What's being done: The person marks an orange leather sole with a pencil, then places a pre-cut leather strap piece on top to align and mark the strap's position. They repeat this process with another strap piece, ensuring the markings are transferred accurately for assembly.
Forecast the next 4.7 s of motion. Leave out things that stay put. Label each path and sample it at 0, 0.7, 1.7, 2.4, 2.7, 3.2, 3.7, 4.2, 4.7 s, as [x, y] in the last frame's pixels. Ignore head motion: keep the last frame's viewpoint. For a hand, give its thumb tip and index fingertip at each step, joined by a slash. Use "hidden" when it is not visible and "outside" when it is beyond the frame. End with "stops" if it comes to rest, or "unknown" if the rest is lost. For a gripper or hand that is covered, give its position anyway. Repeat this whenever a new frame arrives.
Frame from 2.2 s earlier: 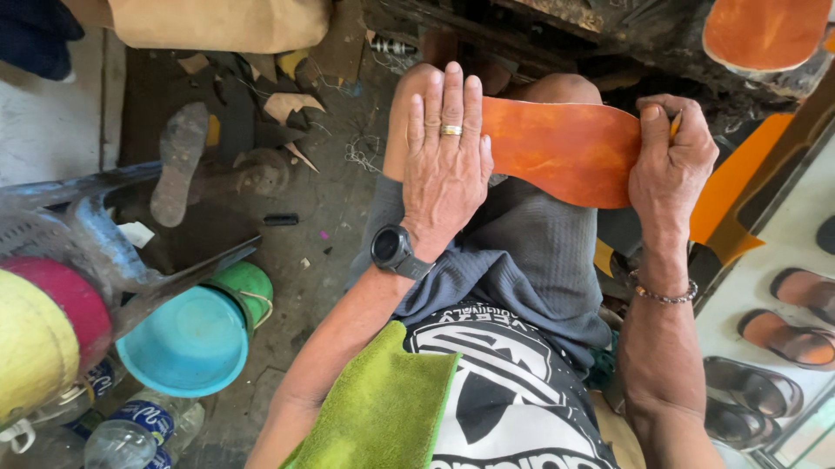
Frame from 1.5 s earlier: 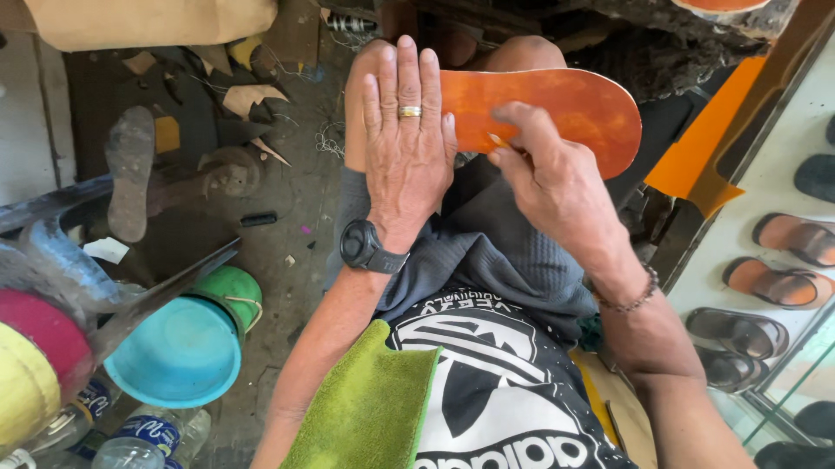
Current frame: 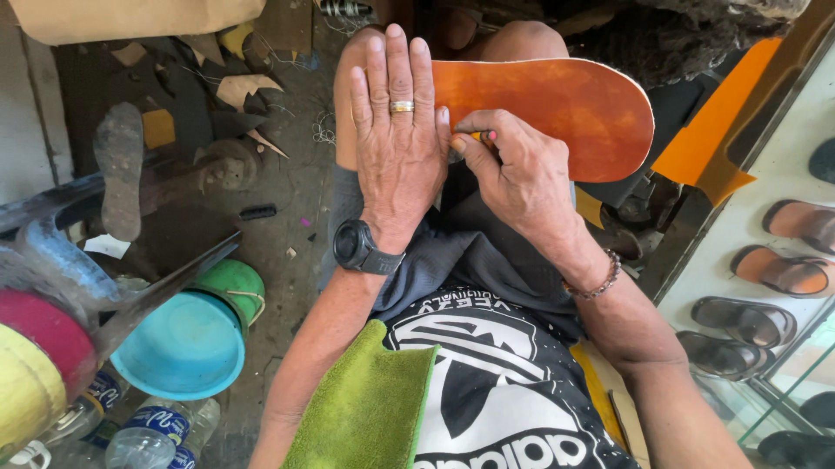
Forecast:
orange leather sole: [522, 102] [518, 97] [475, 104] stops
short yellow pencil: [479, 135] [475, 140] [557, 82] [523, 86] [510, 110] [496, 127] [504, 95] [500, 80] [500, 76]
left hand: [440, 105]/[419, 44] [438, 103]/[419, 42] [422, 147]/[384, 65] [386, 135]/[416, 118] [366, 133]/[406, 113] [364, 132]/[399, 119] [361, 133]/[399, 114] [361, 133]/[396, 112] [390, 145]/[408, 121]
right hand: [460, 137]/[466, 127] [456, 135]/[464, 129] [571, 66]/[551, 76] [524, 85]/[516, 78] [505, 114]/[503, 106] [486, 136]/[486, 126] [501, 99]/[497, 86] [498, 85]/[492, 68] [498, 75]/[493, 67]

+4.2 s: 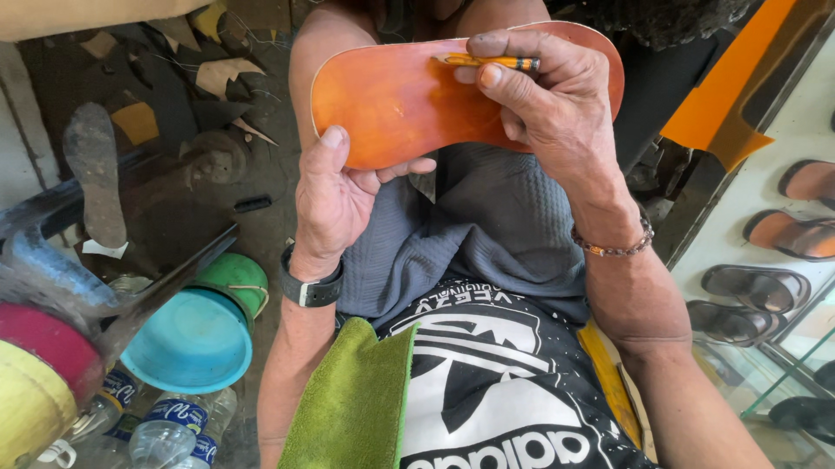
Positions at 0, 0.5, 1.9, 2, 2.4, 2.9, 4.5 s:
orange leather sole: [457, 94] [461, 94] [460, 96] [458, 98] [494, 108] [524, 146] [531, 159]
short yellow pencil: [488, 61] [487, 57] [482, 65] [481, 66] [604, 49] [656, 102] hidden
left hand: [336, 132]/[375, 104] [368, 144]/[389, 113] [371, 149]/[374, 115] [371, 149]/[375, 118] [378, 166]/[383, 120] [404, 228]/[426, 157] [484, 258]/[470, 249]
right hand: [486, 68]/[478, 47] [485, 57]/[479, 47] [469, 54]/[476, 64] [467, 51]/[475, 65] [611, 38]/[598, 46] [682, 97]/[657, 99] [673, 69]/[631, 129]

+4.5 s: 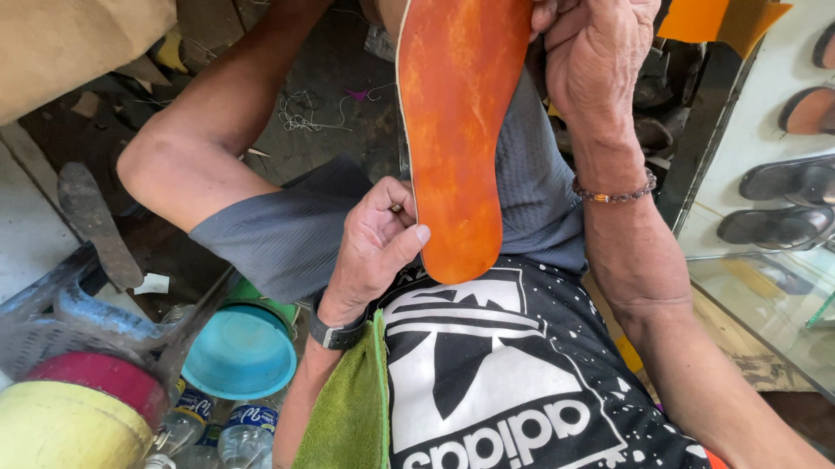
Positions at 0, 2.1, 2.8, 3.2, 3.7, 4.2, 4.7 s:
orange leather sole: [457, 111] [454, 130] [466, 124] [489, 136] [482, 137] [459, 139] [457, 135]
short yellow pencil: hidden hidden [616, 131] [588, 89] [563, 79] [541, 77] [542, 73]
brown and tan leather strap piece: hidden outside [431, 133] [414, 121] [400, 122] [387, 126] [386, 124]
left hand: [426, 227]/[415, 220] [421, 226]/[422, 203] [362, 194]/[323, 154] [495, 118]/[495, 72] [476, 112]/[475, 81] [450, 114]/[443, 79] [449, 110]/[452, 75]
right hand: outside/[568, 46] outside [569, 126]/[586, 102] [531, 79]/[538, 75] [506, 82]/[512, 76] [475, 73]/[488, 72] [476, 72]/[489, 72]

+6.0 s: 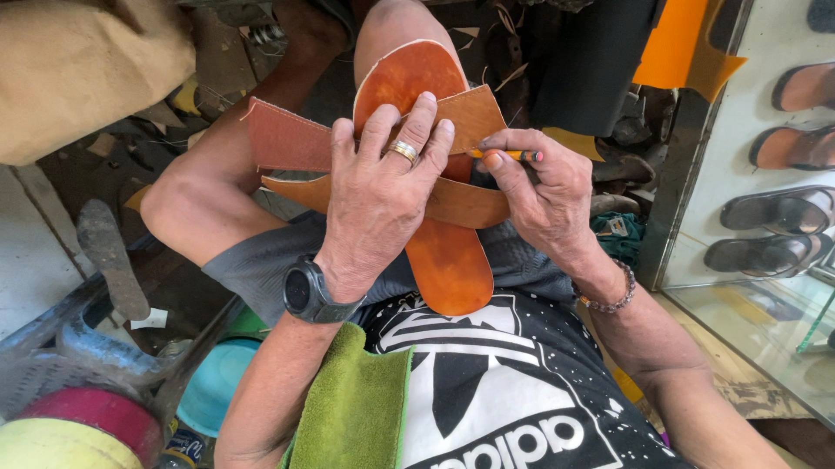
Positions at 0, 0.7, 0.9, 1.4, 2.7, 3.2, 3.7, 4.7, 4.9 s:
orange leather sole: [450, 171] [456, 173] [450, 179] [428, 163] [432, 162] [432, 171] stops
short yellow pencil: [502, 155] [496, 152] [557, 144] [534, 112] [505, 106] [505, 143] [506, 149] [511, 90] [508, 90]
brown and tan leather strap piece: [384, 163] [384, 162] [388, 165] [422, 215] [427, 216] [430, 225] [429, 225] [392, 233] [395, 234]
left hand: [427, 149]/[445, 124] [425, 144]/[443, 124] [423, 142]/[435, 122] [415, 231]/[424, 173] [419, 238]/[426, 174] [419, 255]/[428, 192] [419, 254]/[428, 190] [392, 210]/[370, 167] [393, 201]/[357, 157]
right hand: [492, 153]/[488, 144] [480, 150]/[484, 139] [558, 138]/[544, 132] [526, 105]/[529, 102] [490, 97]/[496, 102] [492, 134]/[499, 138] [495, 138]/[499, 145] [502, 81]/[510, 82] [497, 82]/[505, 82]

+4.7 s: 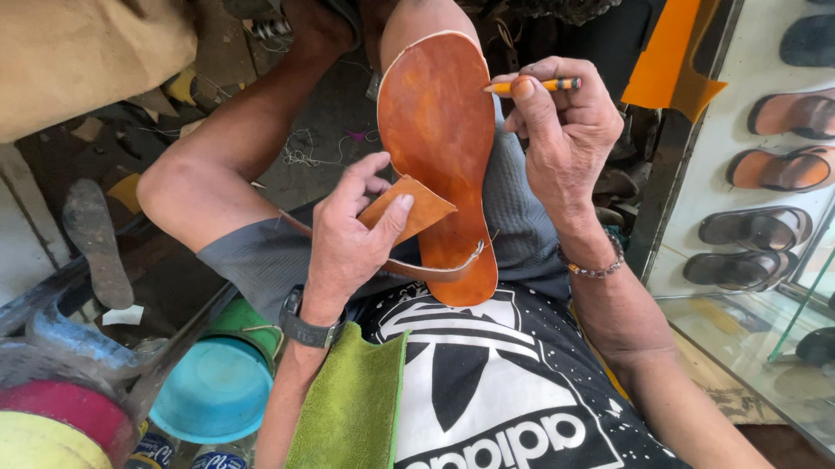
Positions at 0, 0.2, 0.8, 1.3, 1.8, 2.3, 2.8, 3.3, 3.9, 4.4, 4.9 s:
orange leather sole: [446, 163] [445, 162] [442, 165] [442, 168] [443, 161] [445, 163] [426, 166] [463, 143] stops
short yellow pencil: [532, 86] [530, 85] [529, 117] [525, 147] [572, 92] [541, 36] [552, 71] [480, 15] [586, 59] [539, 183] [573, 109]
brown and tan leather strap piece: [404, 221] [406, 224] [413, 226] [414, 228] [416, 229] [382, 239] [311, 257] [420, 212] [440, 194] [463, 204] [492, 175]
left hand: [407, 198]/[386, 156] [407, 190]/[372, 147] [418, 197]/[401, 168] [414, 198]/[398, 166] [418, 199]/[406, 168] [393, 192]/[379, 132] [293, 208]/[296, 188] [528, 166]/[537, 185] [511, 177]/[540, 150] [385, 143]/[391, 133] [394, 130]/[400, 132]
right hand: [525, 77]/[531, 78] [520, 76]/[527, 78] [521, 106]/[526, 110] [516, 140]/[521, 142] [570, 80]/[571, 88] [531, 24]/[538, 32] [550, 60]/[547, 67] [463, 11]/[468, 18] [577, 55]/[582, 53] [531, 193]/[529, 187] [555, 111]/[560, 112]

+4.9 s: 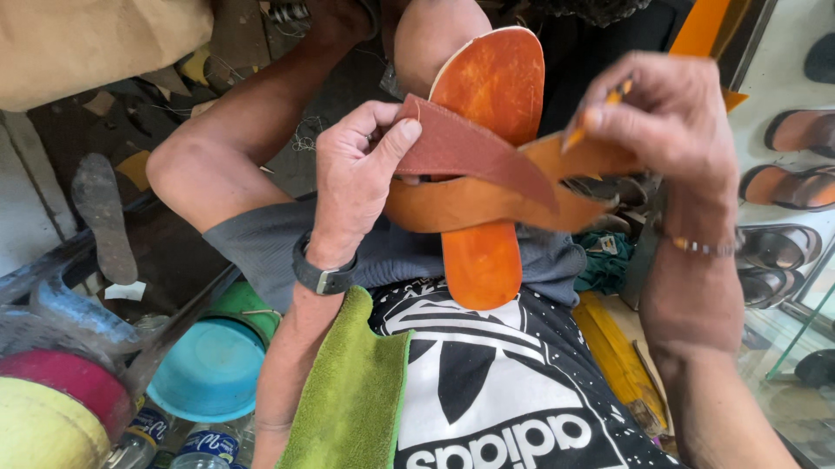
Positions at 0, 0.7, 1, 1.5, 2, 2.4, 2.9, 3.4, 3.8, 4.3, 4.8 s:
orange leather sole: [485, 128] [487, 116] [483, 135] [484, 138] [484, 156] [490, 161] [507, 153] [506, 152] [504, 160] [510, 161] [513, 159]
short yellow pencil: [598, 113] [575, 128] [546, 142] [543, 150] [559, 153] [565, 161] [566, 174] [572, 159] [570, 152] [566, 145] [559, 147]
brown and tan leather strap piece: [509, 176] [499, 160] [490, 162] [486, 172] [495, 191] [503, 198] [504, 182] [504, 172] [502, 171] [497, 172] [489, 169]
left hand: [414, 123]/[419, 127] [414, 128]/[420, 127] [415, 147]/[423, 142] [421, 169]/[423, 169] [472, 225]/[471, 219] [475, 243]/[474, 229] [433, 187]/[438, 190] [430, 162]/[434, 162] [445, 157]/[435, 147] [456, 155]/[448, 168] [441, 155]/[432, 169]
right hand: [578, 114]/[584, 116] [523, 146]/[545, 120] [502, 163]/[516, 125] [495, 184]/[510, 132] [508, 197]/[520, 151] [513, 205]/[527, 160] [508, 187]/[531, 151] [509, 176]/[536, 136] [509, 175]/[530, 135] [507, 179]/[521, 137] [503, 181]/[514, 137]

